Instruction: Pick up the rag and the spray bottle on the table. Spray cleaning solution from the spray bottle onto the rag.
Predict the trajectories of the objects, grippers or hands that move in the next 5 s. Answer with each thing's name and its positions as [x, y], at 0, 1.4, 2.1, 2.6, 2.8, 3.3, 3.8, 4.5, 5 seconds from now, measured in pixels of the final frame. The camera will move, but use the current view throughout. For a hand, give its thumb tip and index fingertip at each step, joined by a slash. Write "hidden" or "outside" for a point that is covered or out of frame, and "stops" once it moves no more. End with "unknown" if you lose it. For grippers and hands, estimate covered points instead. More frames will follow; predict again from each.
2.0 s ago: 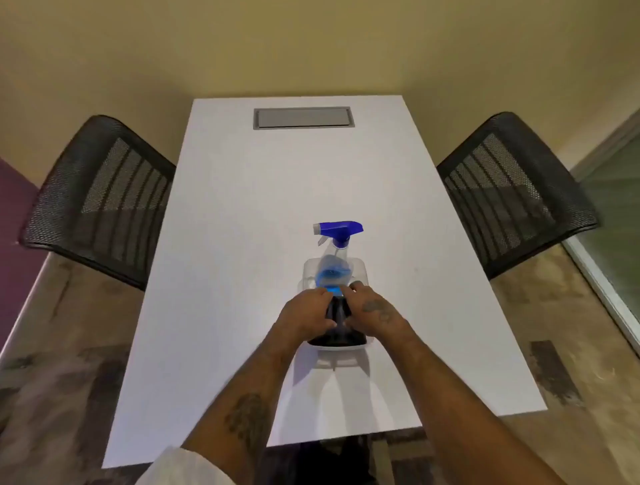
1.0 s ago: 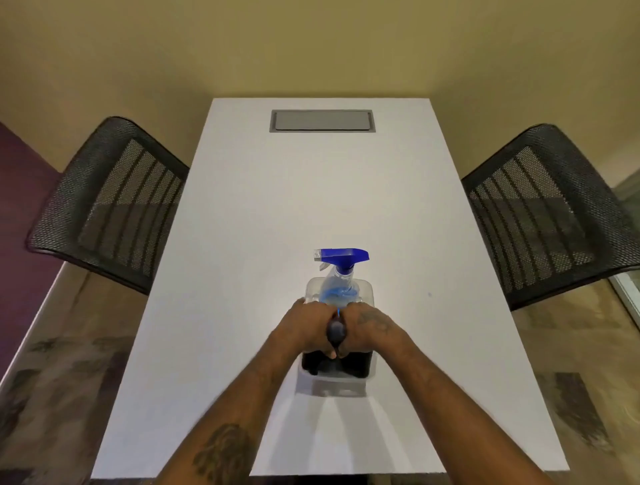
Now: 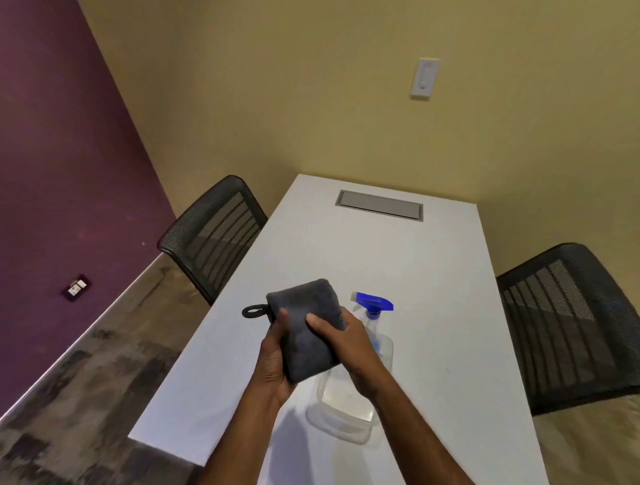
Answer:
dark gray rag: [308, 328] [266, 266] [271, 258] [270, 257] [269, 256] [271, 259] [276, 265] [275, 290] [271, 297]
spray bottle with blue nozzle: [369, 330] [350, 326] [331, 338] [328, 352] [328, 354] [331, 358] [350, 344] [360, 324] [359, 326]
left hand: [295, 313]/[316, 306] [255, 246]/[269, 249] [254, 234]/[270, 236] [255, 233]/[272, 234] [254, 233]/[271, 234] [256, 234]/[273, 236] [260, 242]/[277, 246] [260, 270]/[275, 274] [258, 278]/[271, 278]
right hand: [308, 312]/[315, 309] [349, 292]/[354, 274] [295, 291]/[306, 287] [286, 283]/[308, 311] [286, 287]/[306, 308] [291, 283]/[316, 317] [341, 293]/[336, 291] [355, 298]/[357, 290] [361, 305]/[364, 289]

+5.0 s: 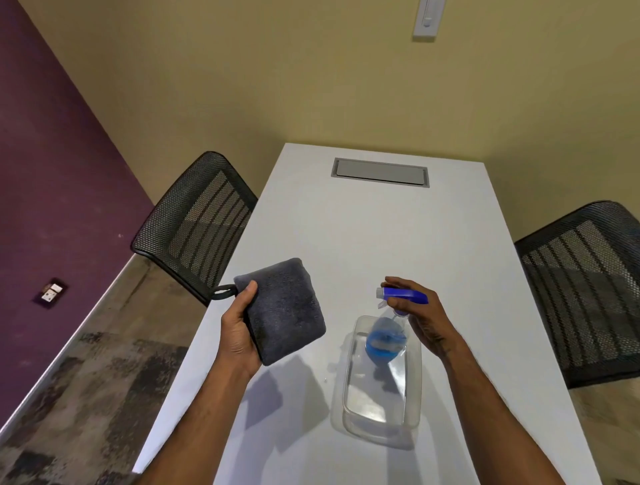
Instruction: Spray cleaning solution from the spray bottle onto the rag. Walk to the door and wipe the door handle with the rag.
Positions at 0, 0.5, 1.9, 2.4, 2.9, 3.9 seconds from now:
dark gray rag: [283, 310] [271, 320] hidden hidden hidden hidden
left hand: [263, 288]/[279, 283] [247, 292]/[270, 293] unknown
right hand: [388, 302]/[387, 280] [427, 284]/[430, 265] unknown

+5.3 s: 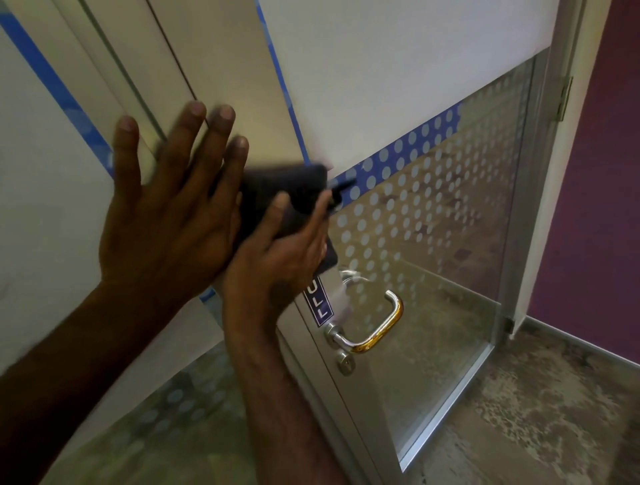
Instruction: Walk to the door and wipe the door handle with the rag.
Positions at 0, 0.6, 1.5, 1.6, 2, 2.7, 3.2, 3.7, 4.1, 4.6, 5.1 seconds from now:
dark gray rag: [288, 208] [334, 267] [468, 344] [461, 320] [387, 318] [373, 329] [360, 348] [382, 332] [412, 287] [394, 324] [350, 340]
left hand: [235, 188]/[221, 125] [230, 185]/[223, 127] [296, 281]/[281, 231] [295, 274]/[282, 223] [284, 241]/[276, 191] [283, 246]/[274, 196] [277, 246]/[275, 197] stops
right hand: [278, 201]/[329, 193] [315, 235]/[368, 250] [448, 336]/[459, 315] [431, 315]/[454, 287] [377, 349]/[369, 298] [350, 346]/[365, 305] [343, 372]/[326, 356] [370, 350]/[357, 333] [405, 272]/[399, 252] [382, 319]/[397, 284] [338, 380]/[336, 323]

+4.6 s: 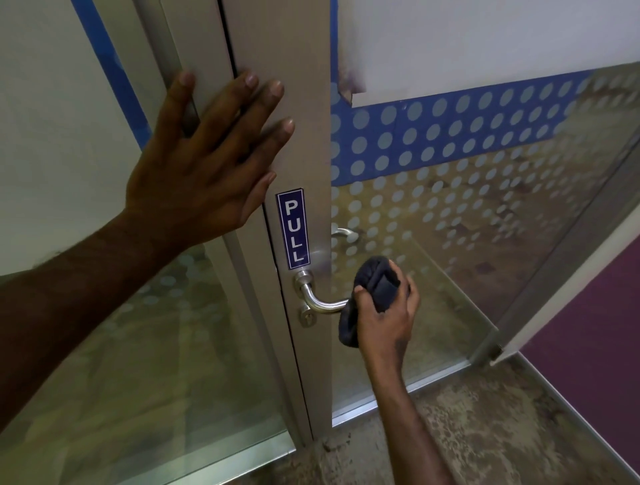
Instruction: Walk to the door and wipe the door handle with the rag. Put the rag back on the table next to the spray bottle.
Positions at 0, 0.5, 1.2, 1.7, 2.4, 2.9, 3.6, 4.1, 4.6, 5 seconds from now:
dark gray rag: [368, 298] [308, 291] [343, 309] [396, 302] [315, 406] outside hidden hidden hidden hidden
left hand: [267, 159]/[276, 96] [265, 157]/[276, 95] [266, 160]/[278, 95] [264, 157]/[279, 99] [277, 176]/[275, 108] outside unknown
right hand: [358, 288]/[390, 260] [280, 324]/[299, 268] [338, 320]/[315, 308] [377, 310]/[412, 268] [290, 422]/[330, 329] outside/[510, 417] unknown

